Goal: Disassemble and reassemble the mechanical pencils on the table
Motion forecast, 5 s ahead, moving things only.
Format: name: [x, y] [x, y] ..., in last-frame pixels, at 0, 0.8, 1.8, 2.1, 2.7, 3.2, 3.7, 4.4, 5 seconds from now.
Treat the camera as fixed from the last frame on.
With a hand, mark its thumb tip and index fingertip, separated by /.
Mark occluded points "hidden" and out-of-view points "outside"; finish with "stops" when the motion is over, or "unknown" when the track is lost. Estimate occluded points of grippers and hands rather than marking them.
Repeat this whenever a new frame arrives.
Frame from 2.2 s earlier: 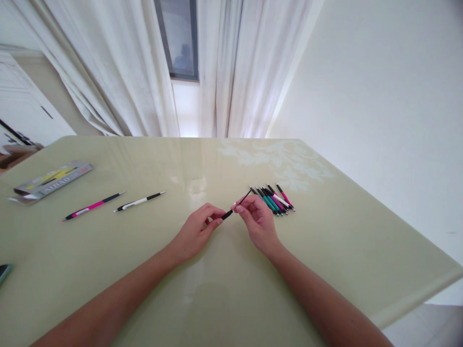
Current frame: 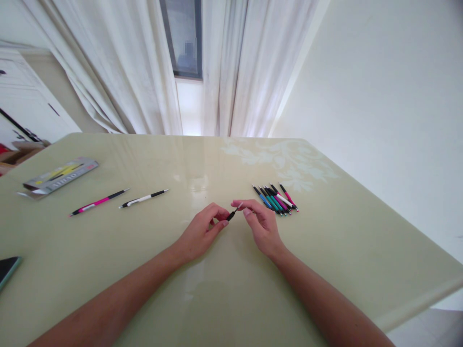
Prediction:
white mechanical pencil with black grip: [232, 214] [229, 201] [228, 207] [231, 210] [232, 211] [230, 212] [231, 211] [232, 210] [235, 215]
left hand: [228, 220]/[230, 219] [210, 206]/[212, 204] [215, 204]/[219, 204] [219, 210]/[221, 212] [217, 204]/[216, 202] [218, 206]/[213, 215] [219, 208]/[219, 209] [218, 208]/[217, 215] [222, 216]/[220, 221]
right hand: [245, 208]/[235, 205] [244, 202]/[243, 203] [237, 211]/[235, 210] [238, 211]/[232, 212] [240, 207]/[234, 212] [239, 210]/[232, 214] [239, 209]/[233, 213] [240, 209]/[234, 213] [243, 206]/[240, 206]

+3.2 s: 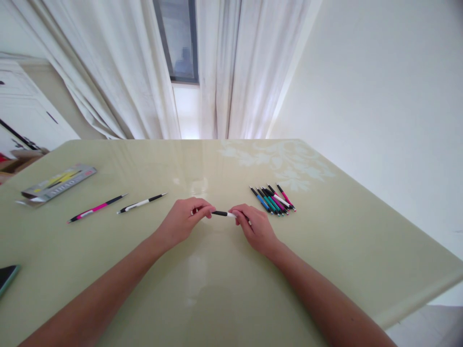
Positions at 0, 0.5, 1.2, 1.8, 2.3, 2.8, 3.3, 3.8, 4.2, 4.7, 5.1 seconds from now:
white mechanical pencil with black grip: [227, 214] [228, 213] [228, 212] [231, 217] [232, 216] [233, 218] [232, 217] [232, 217] [277, 184] [284, 198] [284, 198]
white mechanical pencil with black grip: [143, 202] [143, 202] [143, 202] [143, 202] [143, 202] [143, 202] [143, 202] [143, 202] [145, 199] [215, 209] [224, 212]
left hand: [215, 208]/[211, 218] [216, 210]/[216, 211] [215, 210]/[214, 217] [219, 218]/[218, 223] [219, 216]/[219, 223] [222, 220]/[220, 229] [222, 221]/[220, 228] [222, 219]/[220, 226] [151, 198]/[152, 195] [215, 207]/[212, 202] [214, 211]/[214, 207]
right hand: [236, 211]/[230, 215] [236, 211]/[230, 215] [237, 210]/[231, 215] [240, 207]/[237, 207] [235, 210]/[237, 208] [238, 211]/[240, 193] [239, 209]/[241, 193] [231, 218]/[232, 201] [278, 184]/[279, 185] [240, 207]/[237, 203] [234, 211]/[232, 218]

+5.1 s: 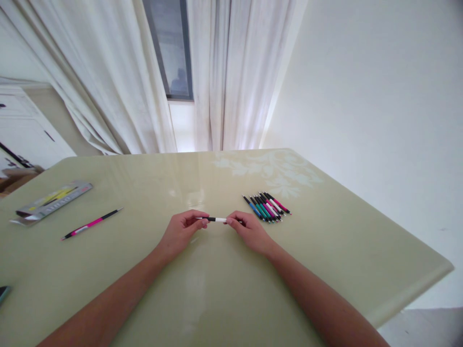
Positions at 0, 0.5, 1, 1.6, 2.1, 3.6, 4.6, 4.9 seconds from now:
left hand: [208, 220]/[209, 217] [210, 221]/[205, 222] [204, 215]/[201, 237] [212, 223]/[208, 230] [211, 222]/[214, 218] [210, 221]/[205, 228] [210, 223]/[210, 219] [207, 219]/[208, 223]
right hand: [227, 219]/[226, 226] [229, 217]/[228, 223] [228, 218]/[228, 224] [228, 219]/[227, 225] [226, 221]/[225, 225] [237, 210]/[232, 207] [228, 219]/[228, 223] [229, 219]/[230, 229]

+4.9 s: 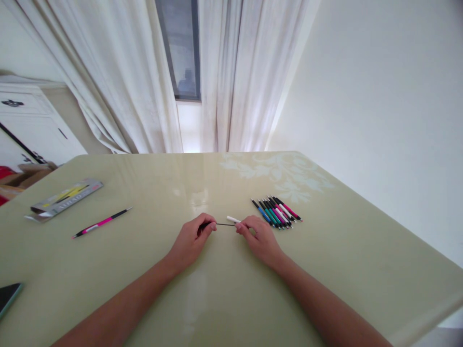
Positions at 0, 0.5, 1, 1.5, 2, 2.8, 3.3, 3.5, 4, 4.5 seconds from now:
left hand: [215, 223]/[216, 228] [220, 229]/[219, 231] [219, 227]/[218, 227] [219, 227]/[219, 230] [219, 227]/[218, 224] [220, 227]/[220, 224] [220, 228]/[222, 228] [220, 229]/[220, 228] [211, 218]/[212, 217] [225, 239]/[223, 232]
right hand: [238, 224]/[239, 234] [234, 230]/[237, 236] [234, 230]/[235, 233] [234, 229]/[235, 231] [235, 227]/[236, 232] [236, 227]/[236, 229] [236, 227]/[236, 228] [236, 228]/[236, 230] [245, 217]/[243, 221] [237, 224]/[237, 224]

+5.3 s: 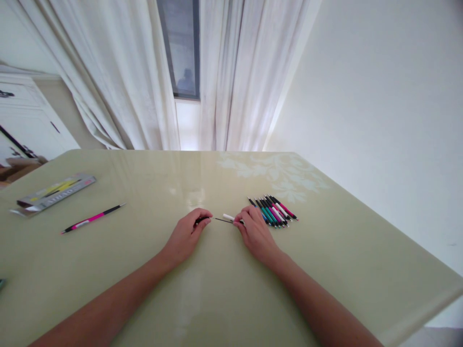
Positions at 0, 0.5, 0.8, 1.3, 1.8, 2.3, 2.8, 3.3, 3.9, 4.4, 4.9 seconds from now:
white mechanical pencil with black grip: [221, 220] [222, 222] [222, 217] [217, 227] [217, 227] [219, 234] [219, 227] [225, 228] stops
left hand: [209, 218]/[212, 217] [214, 225]/[217, 227] [210, 219]/[213, 218] [213, 228]/[216, 221] [215, 230]/[217, 228] [218, 237]/[221, 233] [213, 222]/[216, 219] [213, 222]/[213, 222] [214, 225]/[214, 220] [213, 224]/[213, 226] [213, 224]/[212, 232]
right hand: [236, 221]/[235, 223] [235, 218]/[228, 216] [237, 218]/[236, 220] [229, 226]/[227, 227] [228, 228]/[227, 228] [229, 227]/[224, 233] [226, 229]/[227, 235] [229, 225]/[231, 235] stops

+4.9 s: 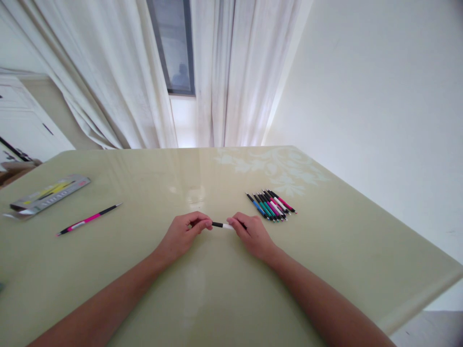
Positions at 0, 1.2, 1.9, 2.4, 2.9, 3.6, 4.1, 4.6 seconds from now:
white mechanical pencil with black grip: [223, 226] [274, 193] [267, 203] stops
pink mechanical pencil with black grip: [89, 219] hidden [220, 220] [220, 225] [222, 223] stops
right hand: [228, 219]/[232, 231] [270, 191]/[271, 192] [234, 219]/[233, 229] [219, 236]/[219, 234] [229, 220]/[228, 221] [231, 217]/[230, 217] stops

